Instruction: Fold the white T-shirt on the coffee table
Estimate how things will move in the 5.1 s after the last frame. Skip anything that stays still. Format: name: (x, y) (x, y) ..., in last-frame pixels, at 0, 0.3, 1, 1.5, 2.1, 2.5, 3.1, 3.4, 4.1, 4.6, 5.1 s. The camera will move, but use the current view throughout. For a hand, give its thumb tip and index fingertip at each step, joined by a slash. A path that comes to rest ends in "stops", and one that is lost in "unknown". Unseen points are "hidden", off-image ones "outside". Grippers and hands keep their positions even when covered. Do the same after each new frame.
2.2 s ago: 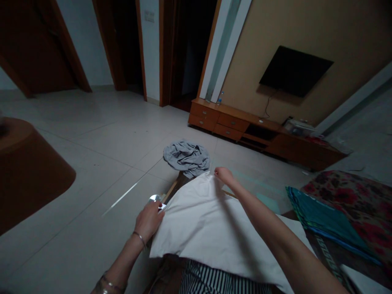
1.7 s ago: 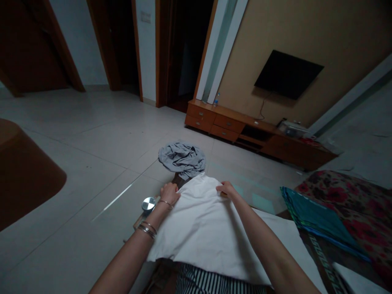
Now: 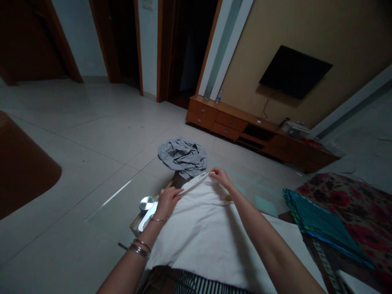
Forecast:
white T-shirt: (223, 243) (222, 242) (219, 238) (219, 236) (216, 235) (215, 232) (225, 235) (232, 236) (237, 244) (236, 246) (223, 246)
left hand: (181, 196)/(184, 191) (181, 196)/(183, 195) (175, 189)/(175, 190) (172, 193)/(173, 193) (172, 189)/(172, 189) (172, 187)/(172, 188) (175, 186)/(174, 187) (220, 183)/(229, 186) (220, 188)/(218, 190) (217, 192)/(218, 194) (213, 197)/(213, 200)
right hand: (211, 174)/(210, 175) (205, 177)/(204, 173) (202, 165)/(201, 163) (201, 169)/(200, 168) (199, 162)/(199, 162) (209, 159)/(207, 161) (236, 202)/(236, 197) (239, 202)/(238, 198) (245, 208)/(245, 204) (246, 210)/(245, 208) (216, 189)/(216, 187)

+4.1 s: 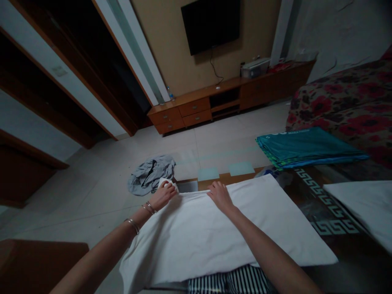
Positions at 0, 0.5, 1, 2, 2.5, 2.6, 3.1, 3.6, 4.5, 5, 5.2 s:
white T-shirt: (208, 232) (208, 234) (201, 240) (203, 235) (203, 237) (203, 237) (205, 234) stops
left hand: (174, 194)/(175, 196) (174, 199)/(177, 200) (174, 204)/(178, 205) (177, 185)/(179, 184) (178, 187)/(180, 187) (179, 187)/(181, 186) (173, 182)/(175, 182) (172, 182)/(175, 181) (142, 223)/(140, 226) (145, 226)/(144, 224) (147, 228)/(145, 224)
right hand: (208, 193)/(209, 189) (210, 195)/(210, 193) (176, 195)/(179, 191) (183, 184)/(183, 184) (184, 189)/(182, 184) (183, 188)/(181, 183) (186, 194)/(184, 191) (184, 194)/(182, 194) (183, 197)/(187, 201) (182, 200)/(185, 203) unknown

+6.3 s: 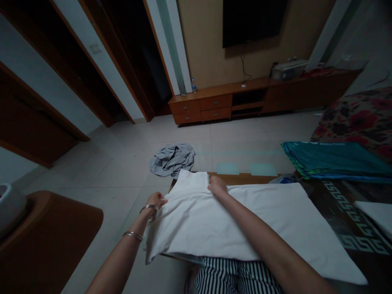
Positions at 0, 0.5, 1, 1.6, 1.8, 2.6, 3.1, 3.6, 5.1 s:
white T-shirt: (224, 224) (218, 223) (223, 216) (223, 212) (228, 214) (234, 224) (235, 228) (235, 235) (235, 225)
left hand: (166, 203)/(162, 200) (184, 183)/(180, 182) (178, 166)/(177, 162) (160, 197)/(156, 201) (158, 208)/(156, 208) (157, 203)/(154, 206) (148, 223)/(144, 225) (151, 220)/(151, 215) (220, 191)/(221, 183)
right hand: (211, 189)/(210, 184) (200, 178)/(204, 175) (200, 168)/(200, 165) (261, 190)/(259, 185) unknown

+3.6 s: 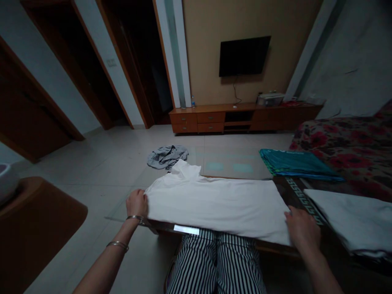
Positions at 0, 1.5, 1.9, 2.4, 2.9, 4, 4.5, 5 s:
white T-shirt: (213, 206) (215, 205) (210, 201) (211, 201) (215, 204) (197, 205) (191, 205) (193, 204)
left hand: (146, 195)/(146, 193) (206, 179)/(208, 173) (204, 177)/(201, 170) (201, 183)/(199, 175) (189, 200)/(187, 191) (167, 190)/(166, 184) (171, 190)/(168, 183) (171, 190)/(168, 183)
right hand: (286, 212)/(288, 208) (213, 183)/(212, 178) (249, 180)/(249, 175) (269, 192)/(269, 186) (290, 229)/(299, 228) (209, 178)/(210, 177) (172, 166)/(174, 164) (176, 160)/(179, 161)

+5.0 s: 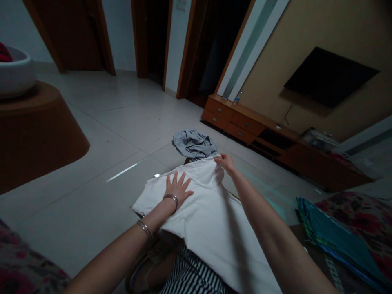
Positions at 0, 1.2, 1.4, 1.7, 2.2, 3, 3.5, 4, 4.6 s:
white T-shirt: (214, 226) (222, 239) (223, 240) (221, 239) (220, 235) (235, 246) (234, 241) (238, 240) (231, 232)
left hand: (192, 191)/(191, 179) (178, 178)/(180, 173) (171, 172)/(173, 169) (188, 178)/(190, 170) (185, 186)/(185, 176) (146, 186)/(134, 187) (148, 187)/(140, 183) (220, 202)/(223, 190) (243, 211)/(239, 197)
right hand: (214, 159)/(215, 160) (226, 195)/(222, 196) (230, 198)/(225, 199) (228, 203)/(223, 197) (230, 202)/(228, 195) outside outside outside/(315, 289) (295, 239)/(295, 230)

